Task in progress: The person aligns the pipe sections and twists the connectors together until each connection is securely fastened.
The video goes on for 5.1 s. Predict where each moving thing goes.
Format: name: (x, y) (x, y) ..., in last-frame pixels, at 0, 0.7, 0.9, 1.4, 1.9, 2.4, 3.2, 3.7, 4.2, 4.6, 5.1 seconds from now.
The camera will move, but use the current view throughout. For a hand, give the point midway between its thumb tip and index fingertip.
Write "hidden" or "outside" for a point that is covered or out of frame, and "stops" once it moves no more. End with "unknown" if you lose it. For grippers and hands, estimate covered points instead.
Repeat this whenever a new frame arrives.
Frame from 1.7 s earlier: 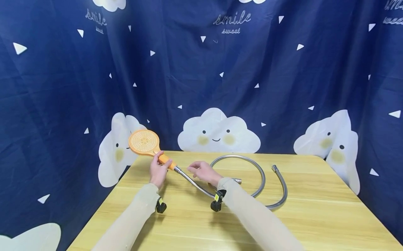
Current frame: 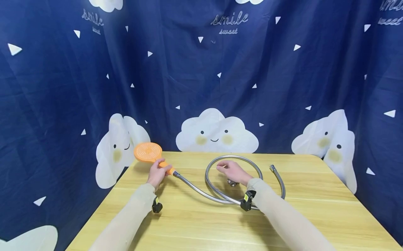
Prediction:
orange shower head: (151, 155) (153, 159) (154, 160) (155, 162) stops
left hand: (166, 163) (167, 166) (167, 166) (167, 168) (168, 169) (168, 171) (169, 168) (184, 166) (196, 163) (205, 164) (216, 166)
right hand: (215, 168) (227, 168) (229, 168) (235, 170) (240, 170) (247, 169) (258, 169) (266, 167) (271, 168) (273, 170) (275, 171)

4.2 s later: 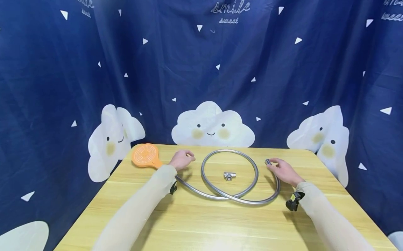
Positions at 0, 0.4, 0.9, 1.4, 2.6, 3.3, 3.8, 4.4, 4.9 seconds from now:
left hand: (193, 158) (202, 159) (214, 161) (222, 165) (230, 175) stops

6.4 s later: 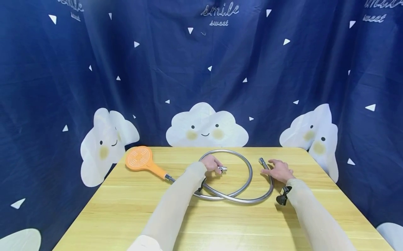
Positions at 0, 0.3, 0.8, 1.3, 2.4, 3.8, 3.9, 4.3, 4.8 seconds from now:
right hand: (265, 167) (265, 166) (262, 165) (263, 166) (264, 166) (264, 163) (263, 162) (259, 161) (253, 159)

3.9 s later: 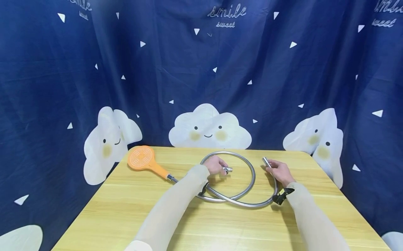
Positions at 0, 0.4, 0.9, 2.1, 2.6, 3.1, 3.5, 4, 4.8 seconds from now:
small chrome T-connector: (227, 169) (227, 168) (224, 167) (225, 165) stops
left hand: (226, 172) (225, 171) (223, 170) (224, 168) (222, 165) stops
right hand: (266, 165) (262, 164) (257, 162) (250, 159) (241, 158) (236, 160) (234, 161) (232, 162) (230, 163)

